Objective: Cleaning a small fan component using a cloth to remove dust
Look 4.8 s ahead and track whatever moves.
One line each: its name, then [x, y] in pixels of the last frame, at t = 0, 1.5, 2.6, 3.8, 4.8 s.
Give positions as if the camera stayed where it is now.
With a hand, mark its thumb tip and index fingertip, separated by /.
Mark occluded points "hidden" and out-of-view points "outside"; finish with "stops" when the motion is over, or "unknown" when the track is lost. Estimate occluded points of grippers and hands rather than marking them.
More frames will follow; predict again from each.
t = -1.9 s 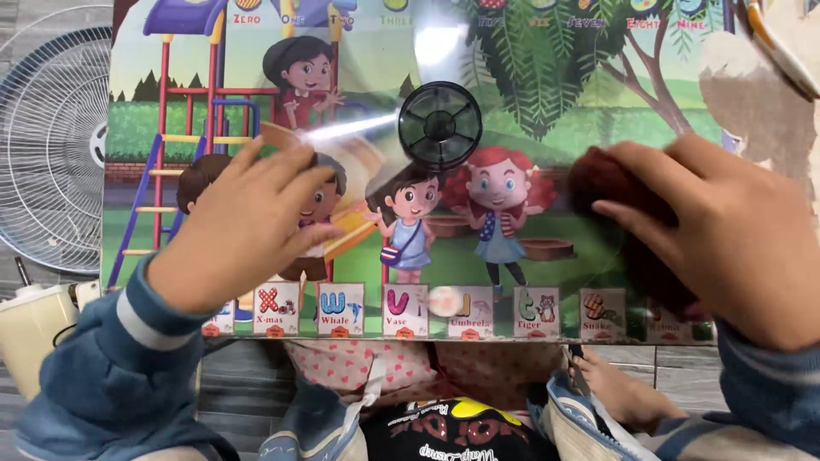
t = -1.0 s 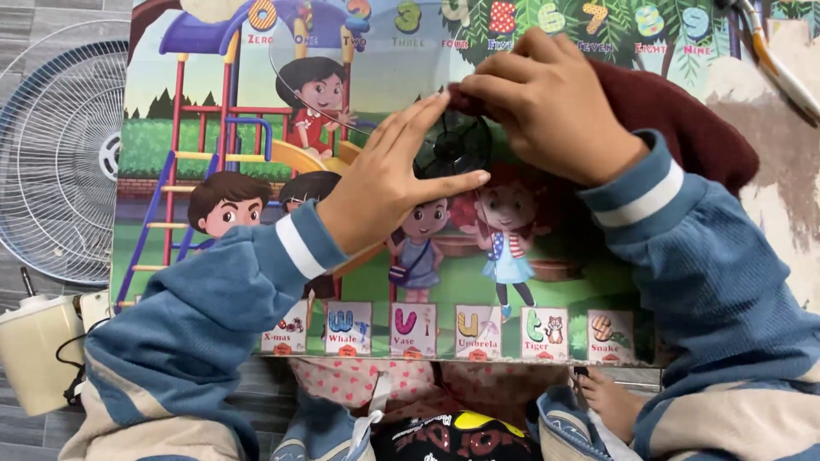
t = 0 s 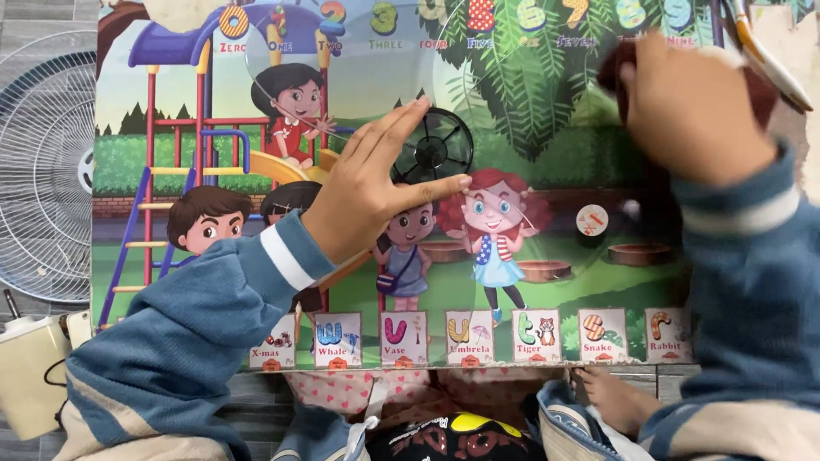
maroon cloth: [698, 90] [644, 230] [737, 270] [757, 182] [625, 198]
left hand: [434, 194]/[468, 172] [422, 194]/[468, 177] [415, 181]/[461, 170] [413, 180]/[455, 172] [433, 204]/[462, 160]
right hand: [627, 71]/[642, 67] [503, 194]/[488, 150] [606, 312]/[604, 296] [654, 104]/[654, 61] [552, 113]/[552, 50]

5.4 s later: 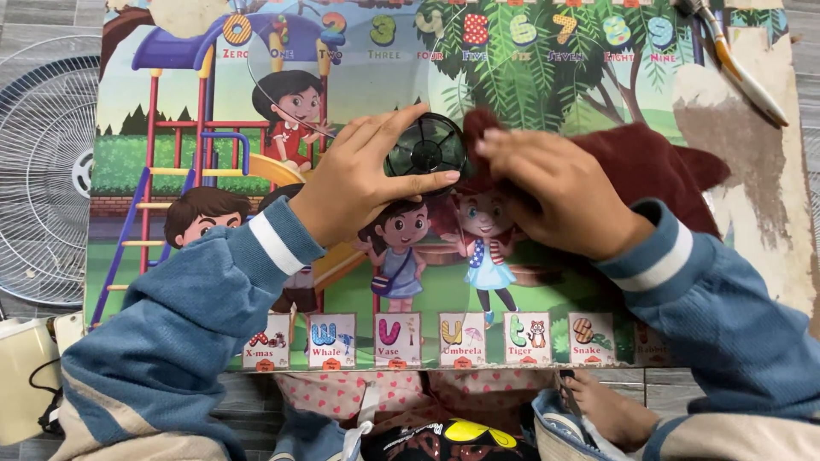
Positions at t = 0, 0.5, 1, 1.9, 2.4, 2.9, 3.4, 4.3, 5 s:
maroon cloth: [615, 179] [602, 155] [628, 201] [628, 190] [657, 214] [663, 242] [700, 174] [673, 137] [689, 292]
right hand: [503, 193]/[493, 170] [472, 154]/[483, 148] [504, 226]/[508, 216] [505, 211]/[465, 161] [522, 205]/[501, 168] [535, 268]/[504, 239] [577, 105]/[574, 40] [520, 76]/[562, 14] [530, 286]/[560, 211]

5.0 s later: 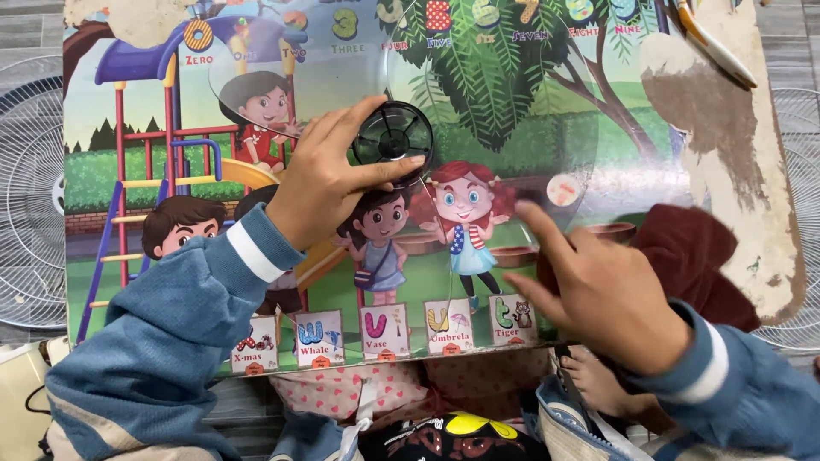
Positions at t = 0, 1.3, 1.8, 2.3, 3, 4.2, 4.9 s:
maroon cloth: [666, 262] [668, 172] [674, 212] [640, 264] [575, 194] [580, 197] [602, 134]
left hand: [380, 175]/[418, 158] [391, 185]/[426, 161] [374, 210]/[410, 160] [353, 198]/[382, 135] [392, 185]/[382, 106] [394, 187]/[359, 157] [399, 181]/[370, 147]
right hand: [512, 270]/[534, 192] [547, 171]/[518, 141] [588, 222]/[576, 193] [573, 209]/[557, 166] [476, 170]/[428, 131] [486, 207]/[436, 173] [459, 82]/[454, 43]

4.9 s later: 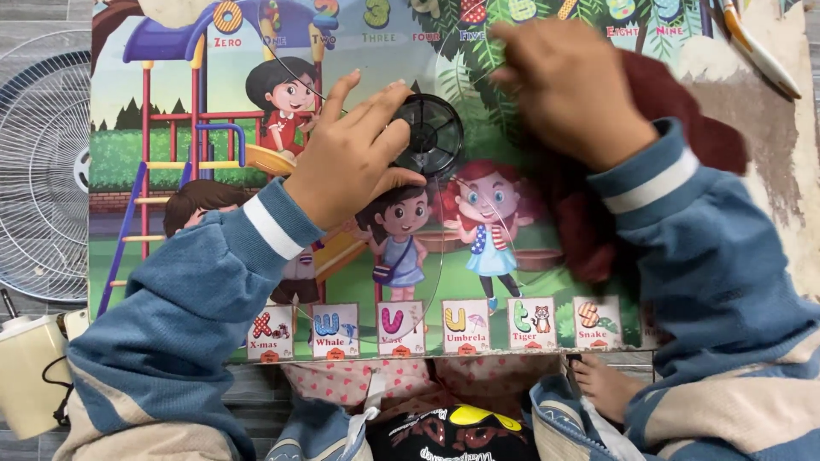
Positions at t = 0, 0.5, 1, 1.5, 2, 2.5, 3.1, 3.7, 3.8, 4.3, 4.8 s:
maroon cloth: [647, 141] [711, 257] [627, 281] [581, 264] [597, 255] [672, 306] [580, 269] [561, 263] [562, 263] [575, 270] [592, 266]
left hand: [424, 176]/[397, 139] [425, 174]/[391, 140] [423, 174]/[396, 138] [421, 180]/[395, 143] [423, 179]/[395, 141] [420, 174]/[383, 152] [423, 170]/[395, 144] [423, 171]/[405, 121] [422, 172]/[403, 121] [425, 175]/[402, 123] [426, 172]/[400, 116]
right hand: [496, 75]/[496, 33] [578, 175]/[608, 122] [528, 241]/[542, 218] [470, 252]/[452, 228] [485, 241]/[477, 222] [539, 301]/[548, 297] [505, 251]/[522, 190] [477, 234]/[495, 128] [477, 234]/[495, 129] [490, 226]/[522, 128] [533, 222]/[553, 151]

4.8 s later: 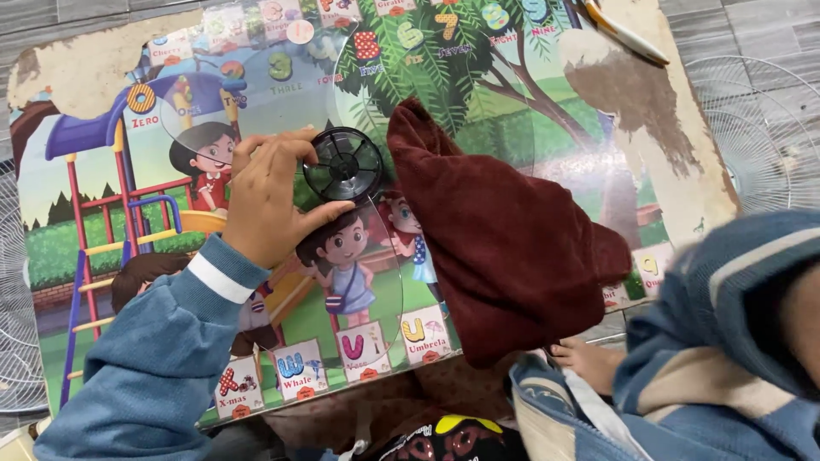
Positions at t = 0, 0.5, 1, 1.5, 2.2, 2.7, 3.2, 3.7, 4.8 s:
clear fan blade with black hub: [343, 166] [341, 161] [320, 160] [299, 166] [344, 172] [344, 179] [341, 182] [340, 176] [333, 182]
maroon cloth: [506, 243] [506, 243] [506, 243] [506, 243] [494, 251] [473, 242] [469, 254] [481, 221] [474, 253]
left hand: [350, 203]/[311, 159] [344, 196]/[307, 152] [324, 192]/[293, 150] [303, 206]/[279, 163] [354, 209]/[327, 164] [356, 217]/[321, 184] [356, 217]/[321, 188] [354, 213]/[317, 180] [346, 218]/[307, 180]
right hand: [435, 224]/[426, 161] [416, 212]/[418, 161] [355, 178]/[389, 82] [350, 155]/[402, 43] [406, 160]/[423, 78] [388, 152]/[369, 91] [375, 178]/[345, 110] [392, 128]/[386, 51] [403, 161]/[374, 98]

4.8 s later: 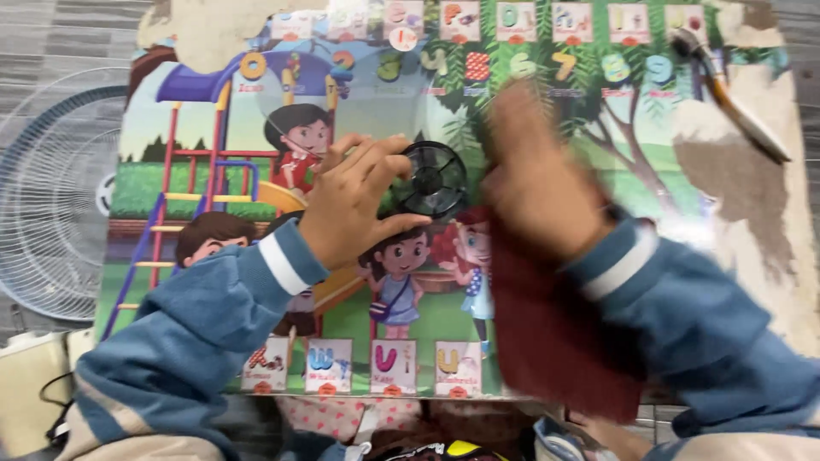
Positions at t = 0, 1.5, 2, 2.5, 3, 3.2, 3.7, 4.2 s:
maroon cloth: [557, 295] [574, 274] [550, 230] [616, 323] [594, 363] [527, 287] [559, 324] [586, 344]
left hand: [430, 219]/[404, 173] [428, 211]/[399, 175] [429, 217]/[395, 179] [426, 215]/[391, 179] [423, 218]/[387, 186] [423, 217]/[386, 182] [426, 217]/[395, 182] [424, 219]/[382, 184]
right hand: [500, 175]/[492, 105] [566, 150]/[557, 75] [474, 99]/[490, 85] [578, 195]/[615, 138] [529, 282]/[554, 203] [506, 156]/[529, 62] [505, 271]/[470, 230] [524, 312]/[513, 294]

